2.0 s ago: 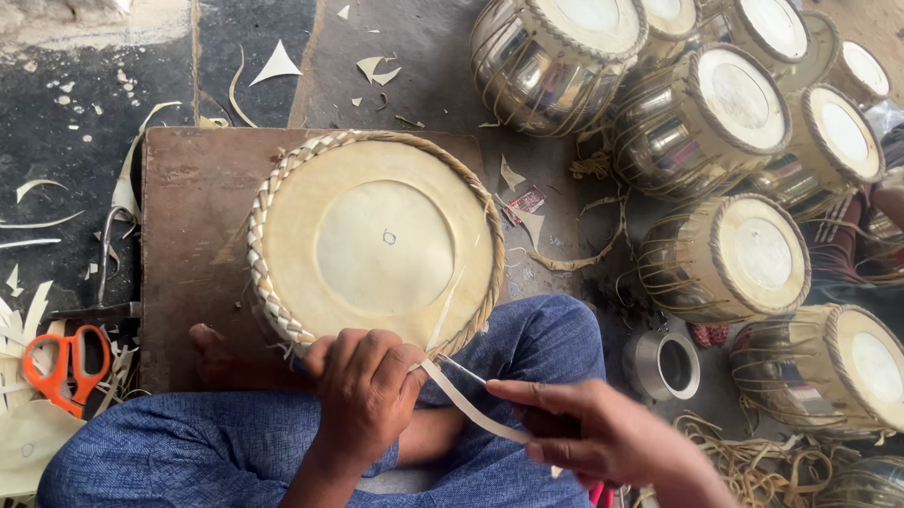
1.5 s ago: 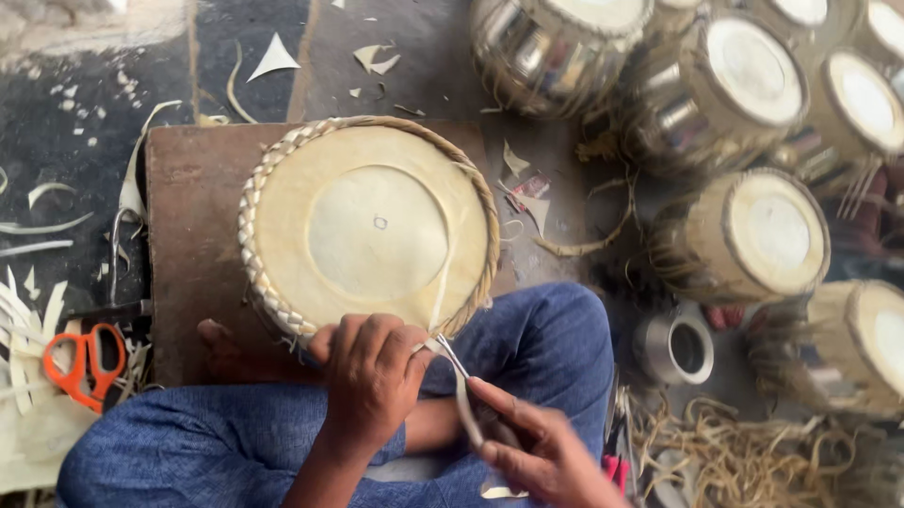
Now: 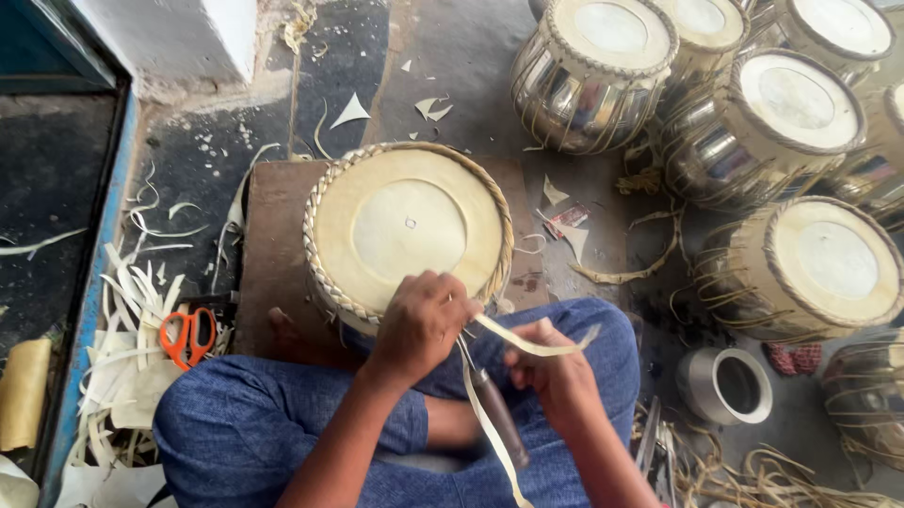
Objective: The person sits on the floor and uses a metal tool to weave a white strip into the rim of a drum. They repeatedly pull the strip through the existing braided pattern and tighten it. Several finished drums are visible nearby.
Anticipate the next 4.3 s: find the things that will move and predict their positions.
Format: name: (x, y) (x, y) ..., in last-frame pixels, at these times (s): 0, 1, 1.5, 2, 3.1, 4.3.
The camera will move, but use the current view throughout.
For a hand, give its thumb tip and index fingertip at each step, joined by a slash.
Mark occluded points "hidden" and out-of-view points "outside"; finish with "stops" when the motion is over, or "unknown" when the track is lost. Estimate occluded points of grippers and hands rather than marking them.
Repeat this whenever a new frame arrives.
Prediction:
tabla drum with partly braided rim: (408, 240) (628, 218) (521, 218) (434, 219) (429, 222) (453, 211)
wooden-handled metal awl: (492, 406) (486, 345) (485, 370) (483, 390) (477, 393) (584, 383)
white rawhide strip: (492, 435) (492, 435) (492, 435) (492, 435) (492, 435) (463, 457)
white rawhide strip: (534, 346) (476, 314) (451, 282) (451, 270) (446, 274) (465, 344)
left hand: (475, 312)/(474, 310) (496, 384)/(486, 371) (468, 321)/(451, 322) (432, 306)/(419, 311) (439, 308)/(425, 314) (426, 341)/(426, 333)
right hand: (539, 322)/(510, 335) (507, 383)/(496, 365) (527, 374)/(521, 348) (476, 405)/(477, 371) (469, 407)/(470, 373) (557, 399)/(580, 358)

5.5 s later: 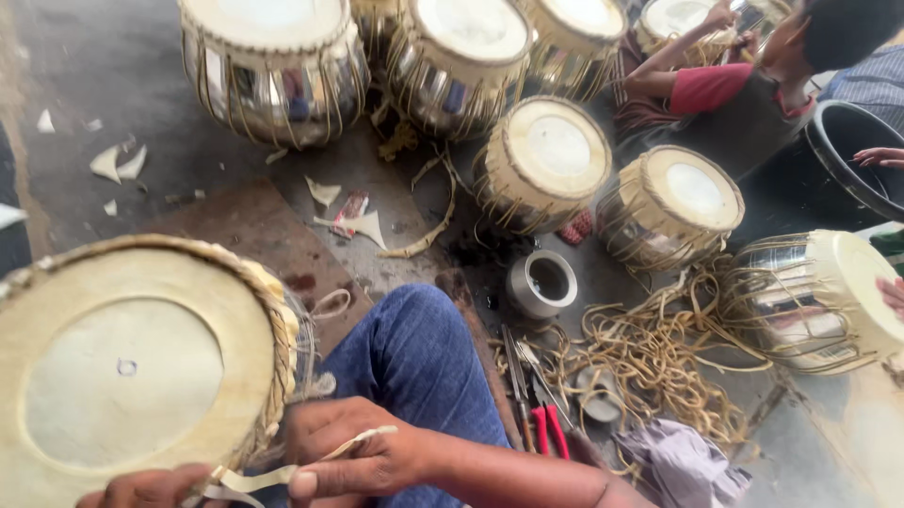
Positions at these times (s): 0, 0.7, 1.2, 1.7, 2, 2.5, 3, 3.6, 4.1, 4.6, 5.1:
tabla drum with partly braided rim: (134, 374) (256, 354) (75, 384) stops
white rawhide strip: (304, 467) hidden hidden (345, 446) stops
lilac cloth rag: (681, 463) (681, 463) (674, 448) (681, 414) (547, 404) (475, 489) (438, 424) (445, 385) (435, 383) (423, 296) (476, 342)
long dark metal blade: (514, 374) (514, 374) (514, 374) (514, 374) (514, 374) (514, 374) (544, 331) (458, 352) (436, 334) (614, 355) (510, 336)
small folded lilac cloth piece: hidden hidden hidden hidden hidden hidden hidden hidden hidden (445, 218) (460, 260)
left hand: (208, 486)/(197, 471) (356, 474)/(356, 457) (378, 465)/(380, 449) (378, 446)/(382, 428) (377, 447)/(383, 428) (378, 463)/(386, 441) (331, 319)/(345, 275) (350, 403)/(346, 356) (376, 293)/(380, 289) (439, 252)/(432, 234) (458, 319)/(451, 267)
right hand: (310, 482)/(322, 483) (374, 486)/(355, 481) (658, 411)/(662, 400) (655, 364)/(658, 355) outside/(477, 503) (542, 393)/(544, 383) (565, 360)/(558, 359) (517, 408)/(481, 399) (467, 365)/(472, 383) (579, 356)/(581, 337) (511, 364)/(516, 339)

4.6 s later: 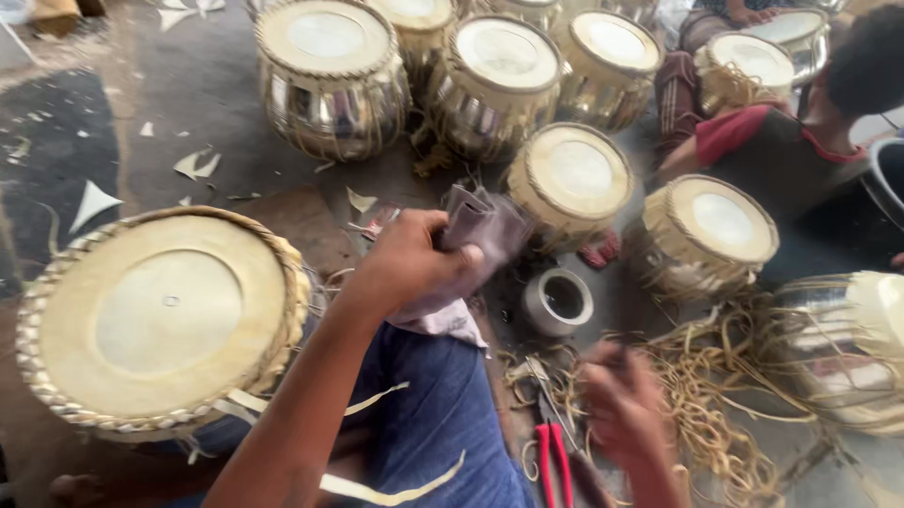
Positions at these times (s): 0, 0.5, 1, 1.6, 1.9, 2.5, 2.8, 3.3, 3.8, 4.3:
tabla drum with partly braided rim: (167, 322) (167, 322) (167, 322) (181, 334) (212, 293) (184, 318) (198, 299) (190, 303) (189, 312) (167, 306)
wooden-handled metal awl: (355, 447) (355, 447) (355, 447) (355, 447) hidden hidden hidden (470, 318) (326, 346) (299, 332)
white rawhide strip: (388, 497) (388, 497) (388, 497) (388, 497) (388, 497) (388, 497) (388, 497) (77, 211) outside (7, 264)
white rawhide strip: (360, 404) (360, 404) (360, 404) (360, 404) (360, 404) (311, 415) (340, 397) (322, 378) stops
lilac cloth rag: (452, 289) (488, 327) (543, 344) (568, 376) stops
long dark metal blade: (616, 364) (530, 346) (562, 412) (562, 412) (562, 412) (562, 412) (562, 412) hidden hidden hidden
small folded lilac cloth piece: (480, 226) (485, 257) (451, 327) hidden hidden hidden hidden hidden hidden hidden
left hand: (471, 254)/(467, 239) (476, 306)/(477, 263) (431, 362)/(435, 310) (192, 429)/(199, 412) (204, 493)/(178, 455) (251, 404)/(243, 379) (235, 390)/(247, 373) (202, 283)/(176, 297) (179, 271)/(167, 282) (165, 272)/(168, 288)
right hand: (592, 372)/(598, 356) (532, 379)/(539, 356) (548, 356)/(553, 325) (669, 172)/(668, 156) (450, 339)/(439, 322) (384, 383)/(371, 380) (371, 430)/(373, 422) (471, 332)/(466, 318) (337, 375)/(330, 320) (309, 354)/(301, 304)

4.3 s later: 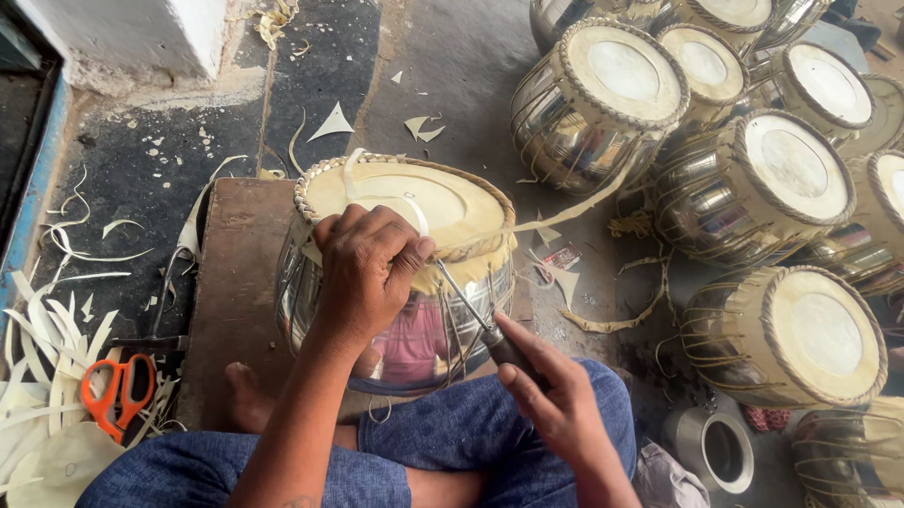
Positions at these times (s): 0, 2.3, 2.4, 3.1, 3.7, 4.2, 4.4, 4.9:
tabla drum with partly braided rim: (400, 261) (402, 319) (380, 317) (393, 318) (386, 321) (392, 312) (390, 314) (383, 312)
wooden-handled metal awl: (497, 343) hidden hidden hidden (450, 447) stops
white rawhide strip: (388, 198) outside outside (450, 389) (377, 441) (362, 413) (354, 410) (347, 396)
left hand: (433, 239)/(417, 250) (390, 386)/(372, 367) (385, 377)/(360, 358) (494, 477)/(496, 454) (414, 369)/(407, 361) (412, 356)/(401, 355) (413, 358)/(402, 357) (418, 362)/(405, 364)
right hand: (501, 369)/(505, 316) outside outside (512, 484)/(505, 467) outside outside stops

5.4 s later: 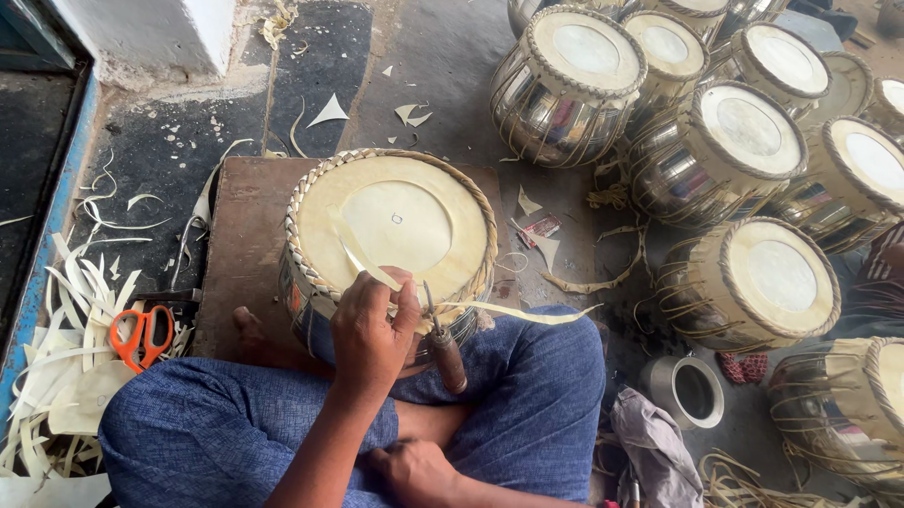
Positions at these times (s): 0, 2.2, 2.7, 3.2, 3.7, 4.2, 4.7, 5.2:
tabla drum with partly braided rim: (390, 246) hidden (377, 233) (406, 243) (392, 242) (390, 241) (394, 217) (392, 203)
wooden-handled metal awl: (445, 353) hidden (563, 356) (470, 337) (504, 413) (467, 359) (525, 324) (486, 283)
white rawhide strip: (362, 260) hidden (393, 254) (453, 290) (462, 386) (483, 428) (453, 322) (453, 322)
right hand: (390, 470)/(372, 459) (454, 301)/(455, 276) (517, 354)/(532, 353) (446, 336)/(465, 326) (474, 417)/(493, 413) (438, 354)/(455, 353) (521, 346)/(528, 295) (479, 310)/(491, 263)

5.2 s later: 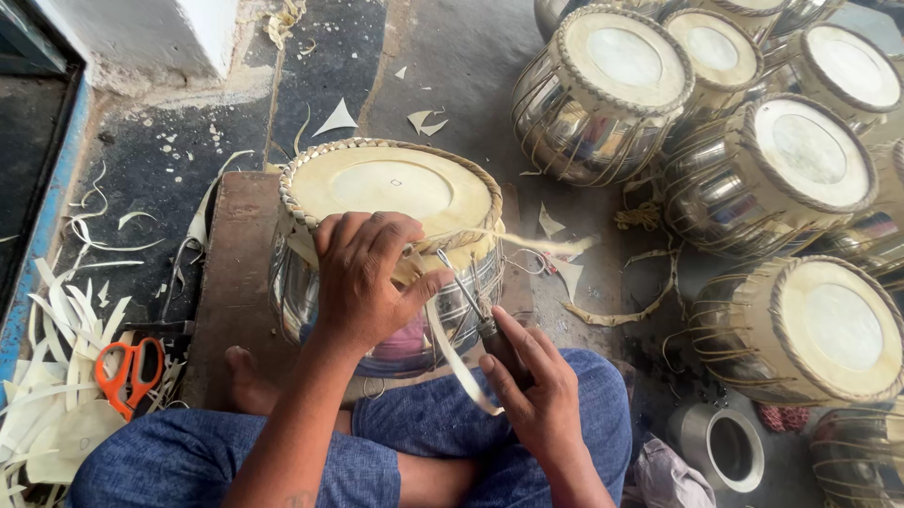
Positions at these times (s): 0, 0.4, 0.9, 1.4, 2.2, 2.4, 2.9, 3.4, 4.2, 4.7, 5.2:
tabla drum with partly braided rim: (388, 240) (386, 238) (385, 233) (384, 260) (400, 290) (392, 292) (384, 293) (392, 290) (384, 289) (386, 287) (393, 279)
wooden-handled metal awl: (493, 334) (480, 333) (467, 337) (455, 405) (451, 448) (451, 448) (451, 448) (451, 448) (451, 448) (451, 448) (449, 424)
white rawhide strip: (523, 241) (523, 241) (523, 241) (523, 241) (487, 430) (502, 419) (464, 415) (408, 365) (409, 363) (407, 367) (411, 331)
left hand: (456, 273)/(418, 232) (456, 270)/(416, 236) (450, 264)/(414, 238) (444, 325)/(421, 308) (439, 387)/(441, 372) (439, 374)/(426, 373) (462, 447)/(454, 431) (428, 373)/(424, 361) (441, 374)/(428, 370) (441, 376)/(433, 372) (447, 368)/(445, 363)
right hand: (484, 360)/(500, 308) (473, 361)/(486, 311) (464, 359)/(466, 310) (461, 389)/(438, 364) (526, 468)/(506, 463) (546, 465)/(540, 450) (479, 444)/(480, 425) (515, 407)/(519, 383) (453, 371)/(452, 357) (452, 371)/(452, 360) (442, 442)/(452, 405)

